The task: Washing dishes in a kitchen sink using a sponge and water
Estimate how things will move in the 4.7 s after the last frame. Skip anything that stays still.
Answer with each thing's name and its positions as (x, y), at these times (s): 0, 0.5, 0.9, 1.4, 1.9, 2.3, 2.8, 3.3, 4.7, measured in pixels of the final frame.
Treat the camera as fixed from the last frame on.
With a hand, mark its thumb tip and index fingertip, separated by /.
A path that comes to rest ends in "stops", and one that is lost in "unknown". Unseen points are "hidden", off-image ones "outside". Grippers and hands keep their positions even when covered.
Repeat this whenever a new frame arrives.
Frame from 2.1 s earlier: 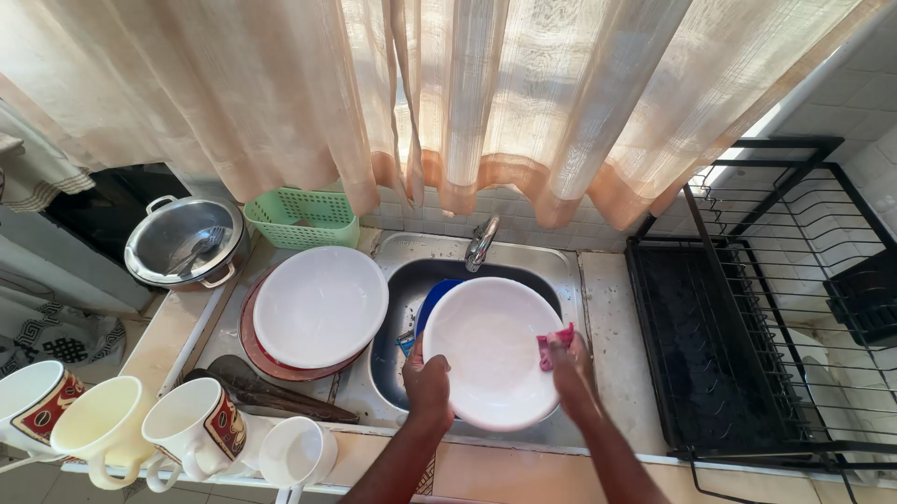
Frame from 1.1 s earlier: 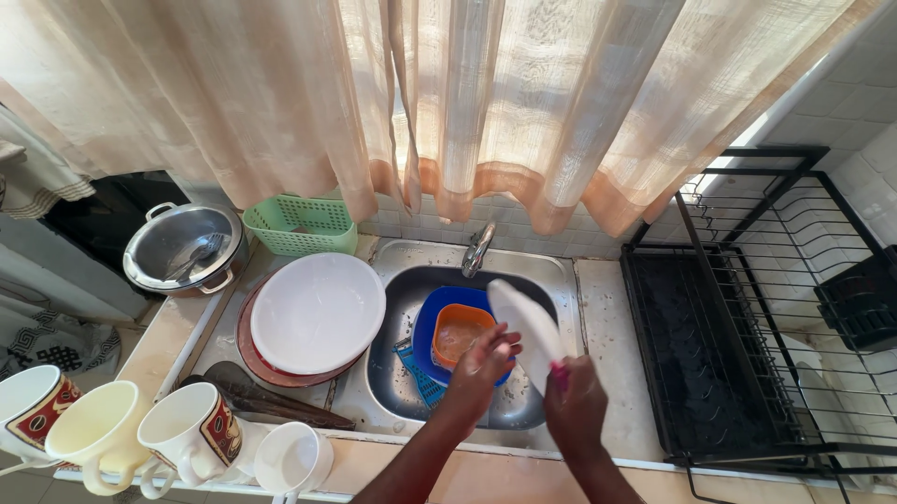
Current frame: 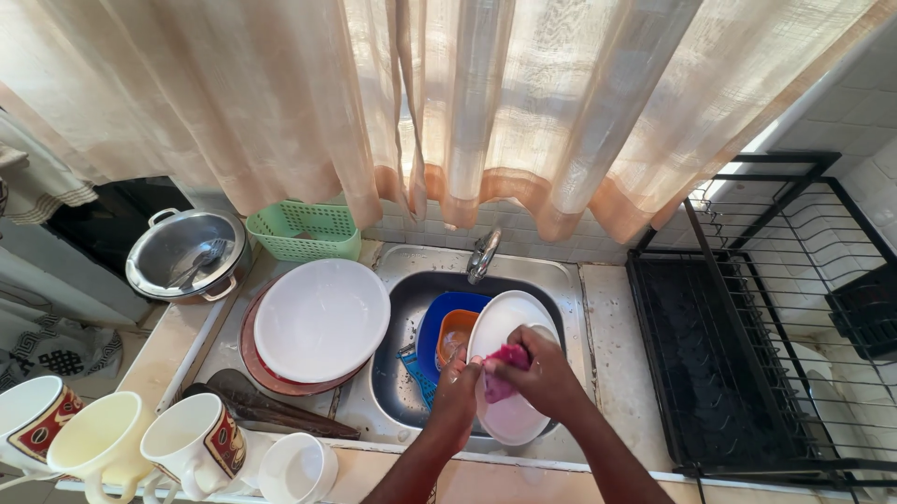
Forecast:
white shallow bowl: (513, 364) (506, 367) (509, 375) (499, 375) (502, 377) (487, 373) (491, 349) (500, 360) (501, 381)
pink sponge cloth: (503, 371) (484, 344) (477, 349) (488, 315) (508, 310) (534, 369) (476, 397) (460, 355) (496, 339)
left hand: (479, 357)/(486, 338) (472, 361)/(469, 339) (475, 357)/(487, 344) (471, 355)/(477, 335) (463, 360)/(456, 334) (433, 349)/(444, 343) (442, 347)/(449, 336) (447, 351)/(461, 344) (448, 356)/(471, 356)
right hand: (486, 364)/(511, 360) (487, 348)/(486, 342) (476, 347)/(478, 303) (494, 311)/(496, 279) (518, 311)/(506, 287) (542, 374)/(537, 335) (477, 405)/(484, 359) (455, 362)/(461, 322) (494, 344)/(502, 303)

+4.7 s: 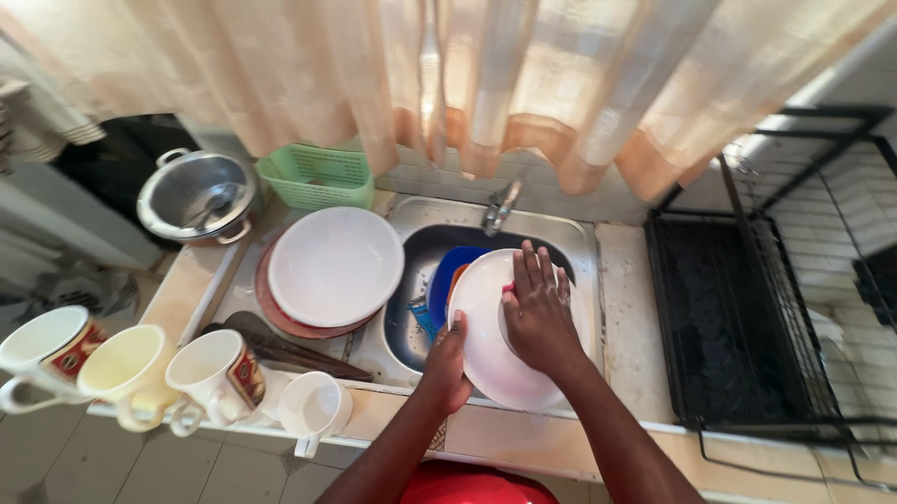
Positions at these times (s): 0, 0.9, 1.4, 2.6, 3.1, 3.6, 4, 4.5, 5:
white shallow bowl: (513, 329) (503, 326) (487, 337) (493, 328) (487, 331) (488, 327) (488, 332) (480, 320) (501, 316)
pink sponge cloth: (507, 290) (479, 304) (481, 288) hidden (476, 290) (510, 310) (526, 320) (533, 352) hidden
left hand: (461, 304)/(483, 305) (456, 318)/(462, 308) (439, 334)/(455, 331) (435, 325)/(453, 308) (452, 320)/(467, 322) (441, 314)/(460, 318) (453, 322)/(470, 326) (424, 305)/(448, 308) (454, 308)/(469, 306)
right hand: (505, 295)/(515, 254) (478, 306)/(471, 267) (484, 291)/(475, 272) (467, 345)/(478, 296) (475, 291)/(478, 265) (450, 331)/(429, 309) (491, 257)/(481, 248) (527, 281)/(524, 271) (451, 322)/(463, 283)

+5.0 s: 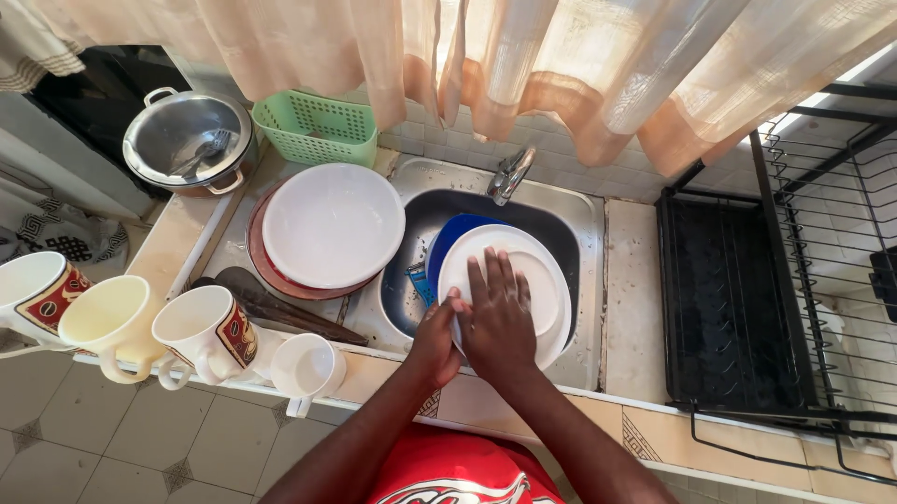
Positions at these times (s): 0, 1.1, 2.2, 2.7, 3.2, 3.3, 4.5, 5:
white shallow bowl: (506, 297) (504, 312) (490, 300) (497, 302) (510, 328) (514, 328) (514, 332) (490, 330)
pink sponge cloth: hidden (565, 298) (580, 269) (571, 277) (512, 256) (499, 272) (514, 274) (514, 260)
left hand: (458, 285)/(473, 284) (440, 289)/(465, 295) (419, 291)/(442, 284) (436, 293)/(457, 286) (467, 304)/(486, 321) (472, 305)/(491, 322) (471, 307)/(489, 320) (442, 318)/(465, 312)
right hand: (455, 301)/(470, 260) (563, 234)/(547, 256) (585, 271)/(603, 265) (571, 284)/(570, 281) (525, 267)/(506, 259) (509, 279)/(484, 267) (517, 271)/(485, 268) (519, 272)/(484, 252)

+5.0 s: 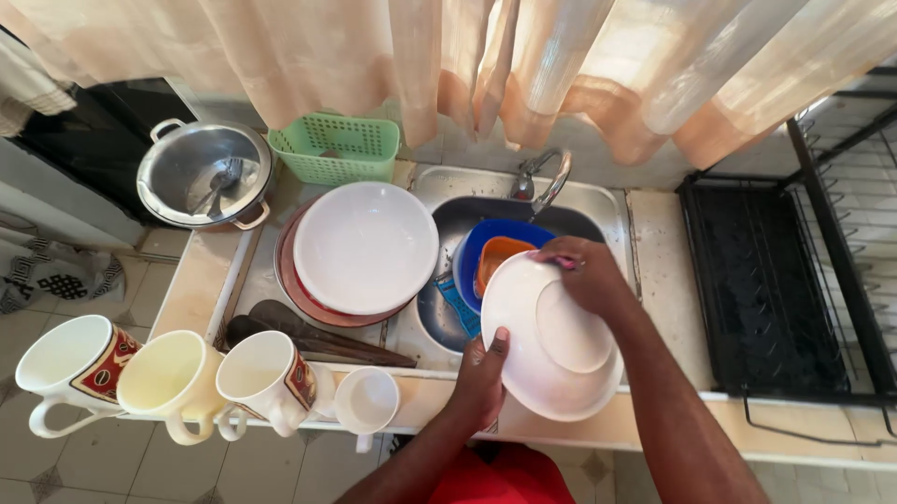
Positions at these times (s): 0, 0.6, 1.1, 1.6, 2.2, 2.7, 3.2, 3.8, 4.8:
white shallow bowl: (551, 336) (553, 310) (549, 294) (546, 285) (538, 274) (536, 274) (523, 270) (557, 290) (578, 320)
pink sponge cloth: (563, 262) (618, 288) (614, 314) (604, 315) (563, 324) (567, 322) (556, 315) (523, 306) (534, 283)
left hand: (502, 329)/(520, 319) (499, 314)/(508, 295) (496, 294)/(509, 282) (492, 284)/(502, 267) (484, 278)/(495, 263) (483, 276)/(490, 265) (472, 281)/(486, 263) (503, 300)/(534, 303) (543, 320)/(560, 314)
right hand: (569, 273)/(532, 257) (612, 308)/(599, 272) (620, 332)/(600, 302) (614, 325)/(598, 304) (570, 338)/(565, 324) (561, 337)/(573, 334) (559, 328)/(559, 320) (528, 316)/(523, 314) (536, 302)/(537, 295)

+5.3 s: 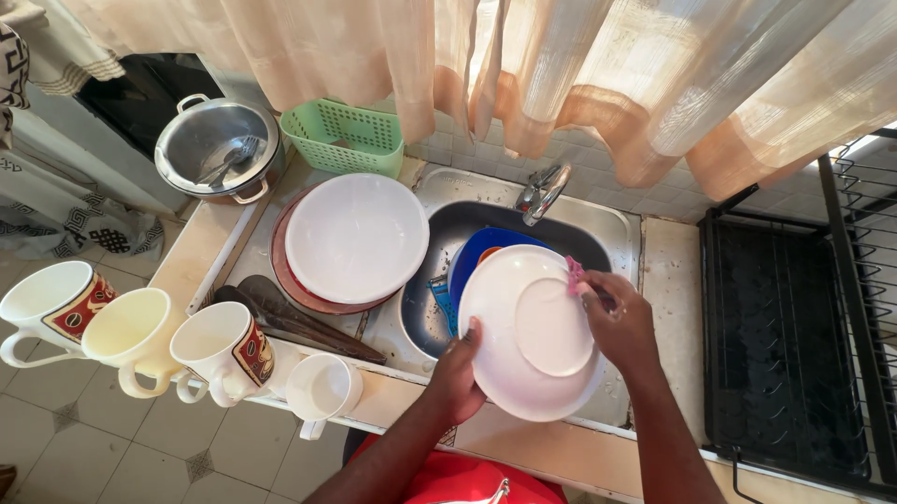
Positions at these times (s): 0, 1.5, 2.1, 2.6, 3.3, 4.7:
white shallow bowl: (531, 332) (513, 328) (504, 317) (514, 304) (518, 305) (447, 272)
pink sponge cloth: (576, 276) hidden hidden hidden (537, 319) (509, 330)
left hand: (473, 320)/(501, 307) (476, 322)/(500, 324) (457, 311)/(481, 314) (486, 334)/(513, 331) (515, 375)/(529, 345) (447, 373)/(450, 354)
right hand: (582, 290)/(579, 275) (534, 279)/(526, 249) (533, 272)/(526, 243) (541, 320)/(560, 288) (536, 319)/(551, 287) (502, 304)/(502, 281)

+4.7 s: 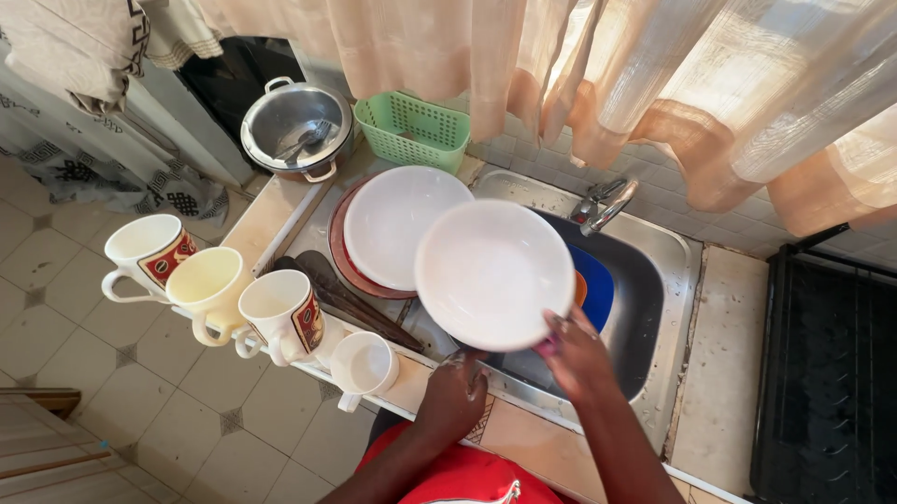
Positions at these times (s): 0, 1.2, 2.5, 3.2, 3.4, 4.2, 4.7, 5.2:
white shallow bowl: (495, 274) (404, 220) stops
pink sponge cloth: (551, 340) hidden (623, 377) (618, 295) (594, 286) (601, 281) (638, 297) (684, 325)
orange square container: (579, 288) (579, 288) (579, 288) (579, 288) (564, 276) (572, 280) (599, 294) (640, 306)
left hand: (483, 373)/(488, 355) (501, 382)/(500, 362) (514, 389)/(511, 373) (523, 382)/(517, 367) stops
right hand: (548, 313)/(549, 291) (451, 280)/(464, 253) (626, 371)/(623, 355) (607, 291)/(593, 305) (571, 297)/(584, 309) (592, 297)/(591, 281) (620, 313)/(620, 309) (663, 339)/(665, 338)

